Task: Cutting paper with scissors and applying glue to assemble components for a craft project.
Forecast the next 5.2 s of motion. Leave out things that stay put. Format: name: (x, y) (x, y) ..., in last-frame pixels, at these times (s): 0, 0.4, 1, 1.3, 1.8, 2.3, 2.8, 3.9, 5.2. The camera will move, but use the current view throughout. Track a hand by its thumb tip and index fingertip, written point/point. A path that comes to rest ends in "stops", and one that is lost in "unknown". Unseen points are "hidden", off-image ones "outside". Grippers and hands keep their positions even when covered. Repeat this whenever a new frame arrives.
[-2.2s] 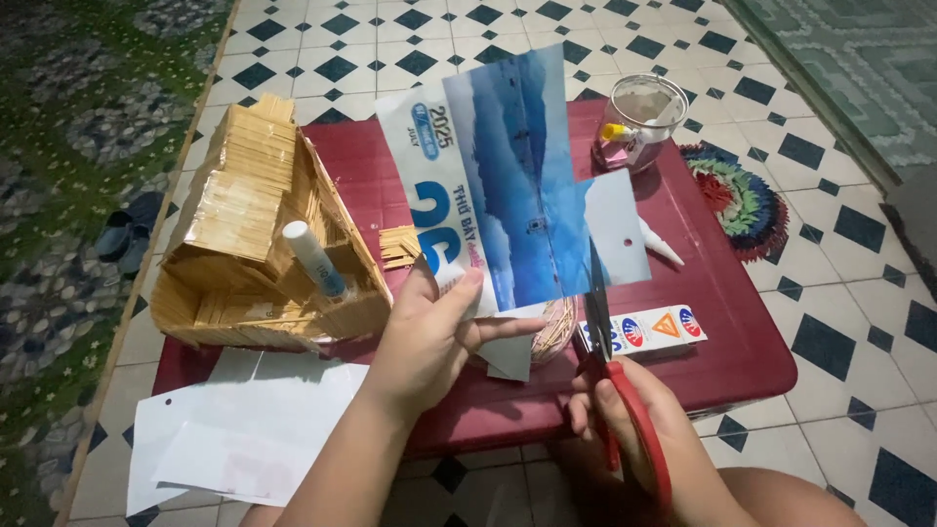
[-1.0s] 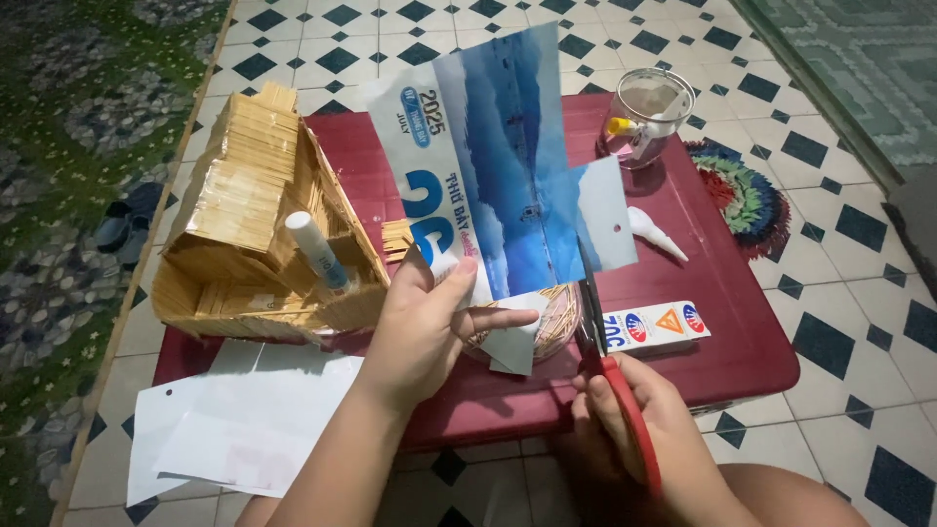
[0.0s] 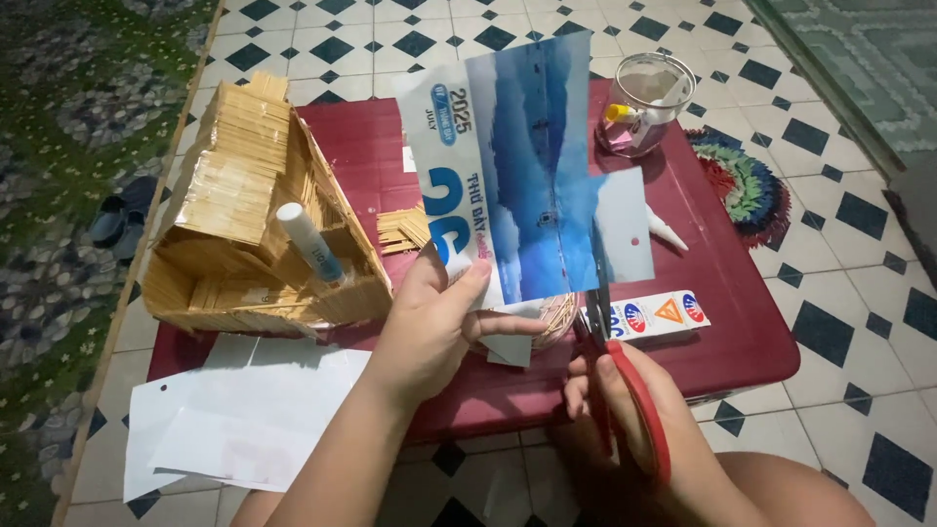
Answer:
blue calendar page numbered 26: (501, 176) (518, 186) (525, 197) (510, 200) (519, 218) (511, 220) (442, 184) outside (481, 327)
red-handled scissors: (608, 348) (609, 344) (611, 340) (604, 339) (604, 344) (601, 344) (601, 360) (379, 441) (328, 386)
small paper tab with punched hole: (622, 227) (630, 244) (632, 253) (618, 256) (625, 272) (618, 274) (580, 222) (46, 155) (614, 359)
left hand: (484, 259)/(482, 212) (495, 272)/(494, 231) (504, 276)/(500, 234) (498, 269)/(509, 252) (489, 260)/(499, 254) (486, 261)/(494, 261) (438, 247)/(464, 239) outside (468, 343)/(474, 332)
right hand: (597, 350)/(568, 374) (594, 344)/(568, 368) (595, 336)/(572, 367) (584, 341)/(567, 372) (601, 341)/(573, 369) (589, 336)/(565, 380) (584, 379)/(579, 411) (411, 463)/(428, 444) (572, 300)/(566, 304)

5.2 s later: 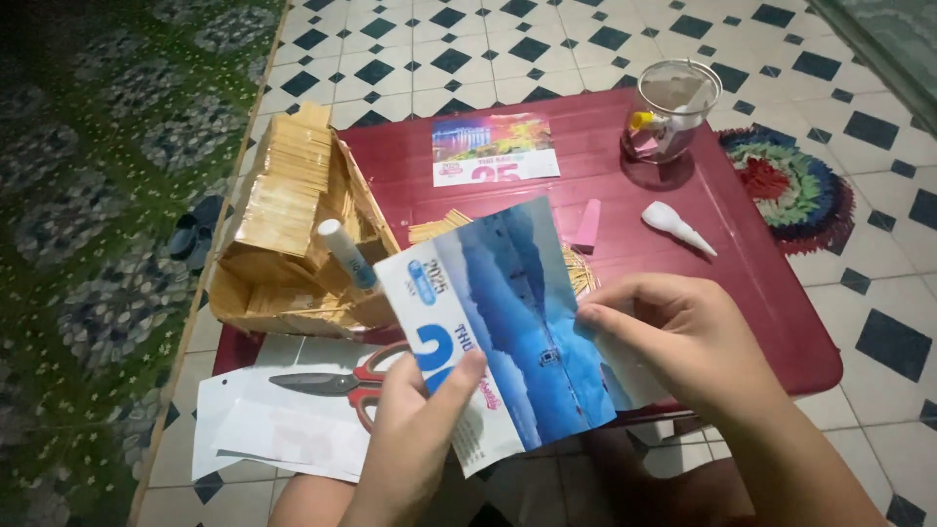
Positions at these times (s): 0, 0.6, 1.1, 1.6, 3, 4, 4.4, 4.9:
blue calendar page numbered 26: (498, 334) (501, 345) (507, 348) (512, 359) (484, 351) (357, 345) (326, 331) (418, 339)
small paper tab with punched hole: (627, 366) (603, 330) (596, 323) (601, 322) (616, 317) (553, 301) (535, 323) (530, 329)
left hand: (484, 348)/(493, 338) (472, 334)/(461, 337) (466, 350)/(446, 343) (475, 360)/(471, 359) (457, 349)/(464, 365) (343, 342)/(315, 340) (312, 340)/(292, 334) (375, 350)/(401, 385)
right hand: (585, 308)/(581, 312) (567, 300)/(565, 323) (568, 284)/(583, 325) (570, 285)/(589, 329) (611, 247)/(618, 282) (573, 331)/(559, 310) (540, 361)/(537, 347) (545, 365)/(520, 339)

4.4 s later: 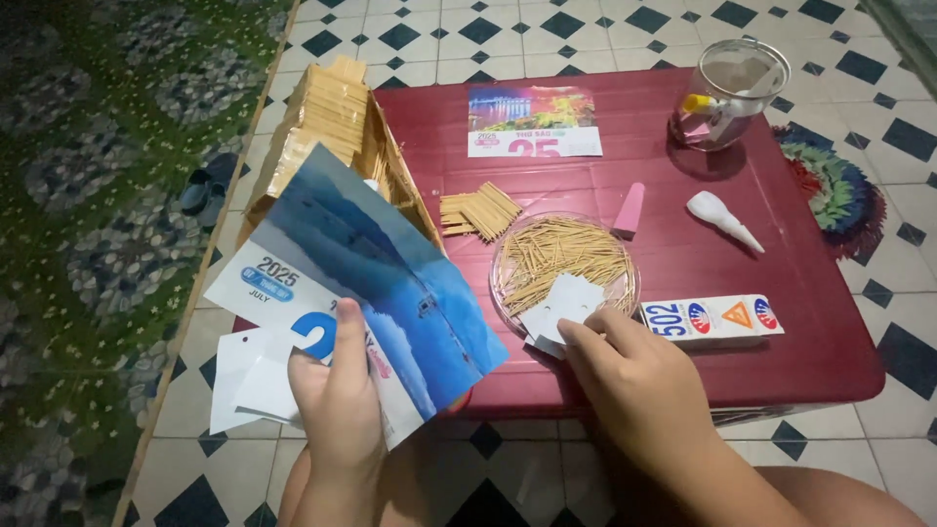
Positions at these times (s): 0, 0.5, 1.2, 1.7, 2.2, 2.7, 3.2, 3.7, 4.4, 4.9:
blue calendar page numbered 26: (359, 296) (454, 312) (568, 321) (291, 418) (290, 442) (253, 411) (582, 67) (529, 117) (557, 67) (342, 379)
red-handled scissors: (380, 354) (380, 354) (380, 354) (380, 354) (391, 350) (606, 300) (889, 113) (879, 109) hidden hidden
colorful calendar page numbered 25: (533, 122) (533, 122) (533, 122) (533, 122) (533, 122) (533, 122) (533, 122) (533, 122) (564, 121) (378, 459)
left hand: (346, 303)/(321, 297) (408, 319)/(433, 358) (463, 372)/(484, 343) (208, 486)/(200, 466) (197, 517)/(185, 494) (172, 499)/(176, 462) (534, 139)/(491, 119) (486, 116)/(439, 110) (536, 106)/(541, 78) (326, 402)/(297, 388)
right hand: (574, 346)/(573, 331) (587, 349)/(556, 322) (643, 265)/(646, 275) (570, 306)/(568, 301) (424, 378)/(448, 354) (600, 316)/(597, 291) (843, 183)/(836, 197) (847, 179)/(849, 196) unknown

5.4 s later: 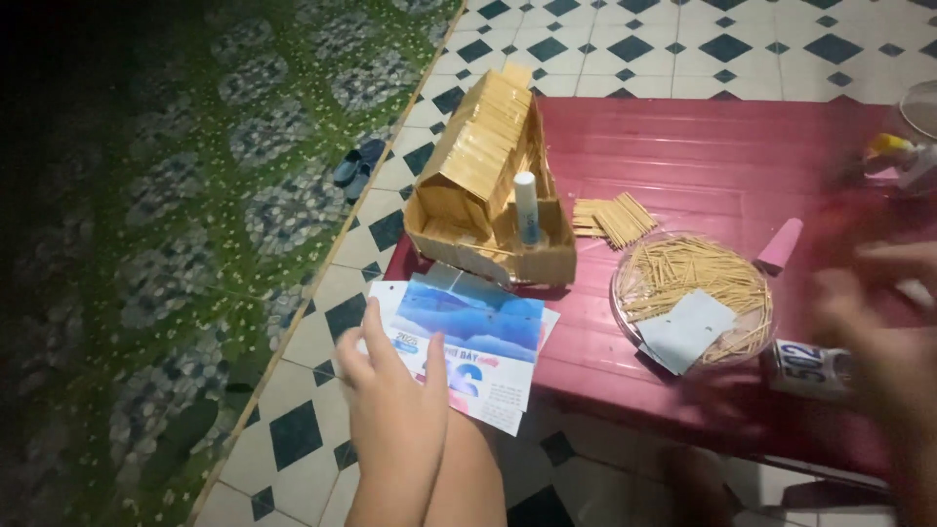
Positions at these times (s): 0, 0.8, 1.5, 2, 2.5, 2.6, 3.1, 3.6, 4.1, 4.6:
red-handled scissors: (849, 220) (493, 307) stops
colorful calendar page numbered 25: (468, 401) (445, 391) stops
small paper tab with punched hole: (691, 328) (691, 328) (658, 339) (769, 241) (750, 255) (745, 261) (629, 250) (646, 268) (666, 299) (687, 316)
small white paper scraps: (674, 337) (674, 337) (652, 342) (757, 253) (748, 263) (742, 269) (630, 264) (649, 285) (667, 316) (687, 328)
clear round dish of toothpicks: (693, 300) (693, 300) (693, 300) (693, 300) (693, 300) (693, 300) (704, 295) (715, 273) (720, 251) (720, 251)
pink tapered plastic piece: (780, 244) (780, 244) (780, 244) (780, 244) (780, 244) (780, 244) (780, 244) (798, 225) (818, 215) (818, 215)
left hand: (435, 343)/(369, 305) (534, 437)/(518, 448) (669, 428)/(628, 449) (752, 301)/(728, 230) (760, 309)/(723, 204) (762, 312)/(722, 204) (664, 255)/(671, 188) (646, 234)/(685, 219) (679, 274)/(691, 272) (685, 281)/(708, 299)
right hand: (776, 289)/(799, 274) (552, 322)/(568, 312) (672, 354)/(654, 346) (785, 222)/(778, 235) (745, 262)/(738, 246) (735, 266)/(729, 248) (704, 328)/(706, 293) (689, 329)/(694, 324) (725, 304)/(715, 293) (675, 321)/(682, 303)

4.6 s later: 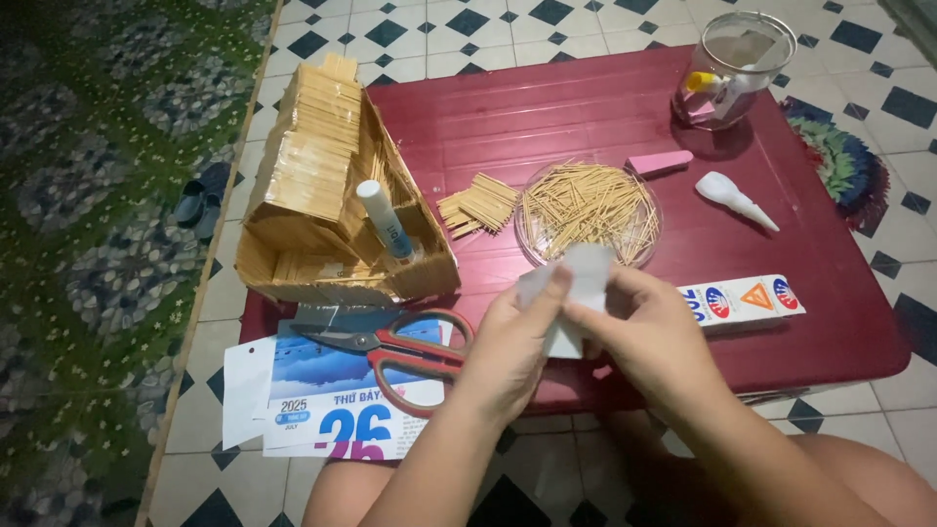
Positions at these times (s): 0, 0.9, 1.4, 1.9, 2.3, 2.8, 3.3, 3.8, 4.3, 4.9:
small paper tab with punched hole: (571, 296) (526, 334) (540, 338) (540, 340) (530, 340) (528, 334) stops
small white paper scraps: (574, 307) (605, 322) (628, 313) (617, 309) (595, 316) (625, 317) stops
liquid glue bottle with blue label: (388, 222) (388, 222) (388, 222) (388, 222) (388, 222) (387, 220) (530, 277) (647, 354) (649, 370) (638, 361)
white glue bottle cap: (370, 193) (370, 193) (370, 193) (370, 193) (370, 193) (368, 193) (560, 234) (706, 319) (699, 331) (748, 220)
left hand: (559, 263)/(586, 272) (528, 309)/(517, 283) (516, 326)/(526, 334) (516, 316)/(526, 321) (502, 307)/(514, 305) (420, 293)/(432, 309) (520, 299)/(478, 245) (682, 388)/(646, 391) (669, 395)/(670, 442) (676, 401)/(663, 413)
right hand: (561, 305)/(563, 283) (602, 331)/(620, 294) (646, 292)/(662, 302) (629, 295)/(636, 274) (590, 282)/(600, 272) (342, 216)/(368, 189) (521, 257)/(528, 253) (662, 290)/(702, 348) (724, 371)/(690, 332) (748, 246)/(747, 210)

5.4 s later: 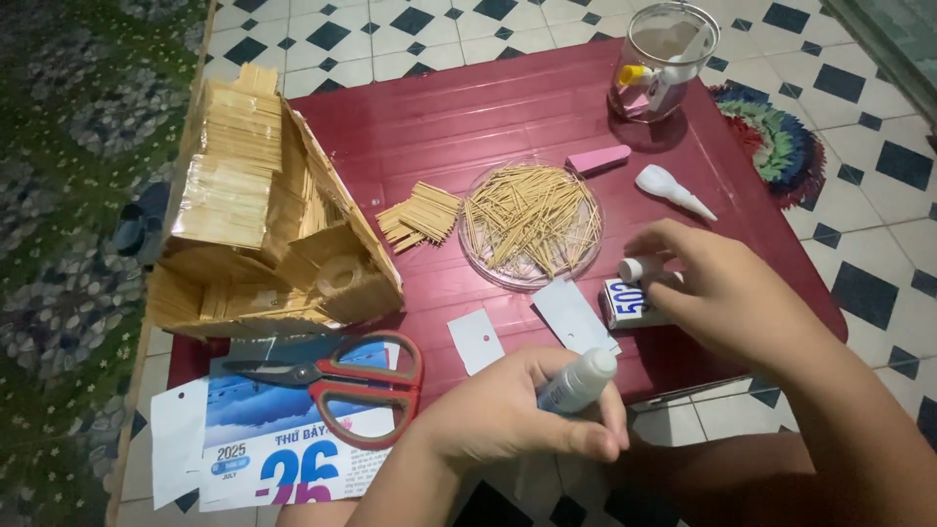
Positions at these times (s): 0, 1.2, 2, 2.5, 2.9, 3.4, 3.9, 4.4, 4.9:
liquid glue bottle with blue label: (575, 385) (557, 316) (517, 289) (536, 290) (538, 297) (538, 298) (540, 304) (564, 279) (542, 265)
left hand: (620, 450)/(614, 434) (538, 307)/(585, 306) (505, 300)/(524, 269) (516, 296)/(547, 269) (537, 310)/(556, 283) (545, 312)/(541, 297) (559, 341)/(543, 296) (557, 311)/(552, 269) (603, 460)/(535, 389)
right hand: (650, 287)/(626, 257) (590, 304)/(567, 291) (564, 347)/(552, 314) (548, 353)/(561, 336) (545, 357)/(554, 305) (547, 358)/(568, 361) (552, 359)/(546, 346) (605, 277)/(574, 255) (523, 265)/(514, 260)

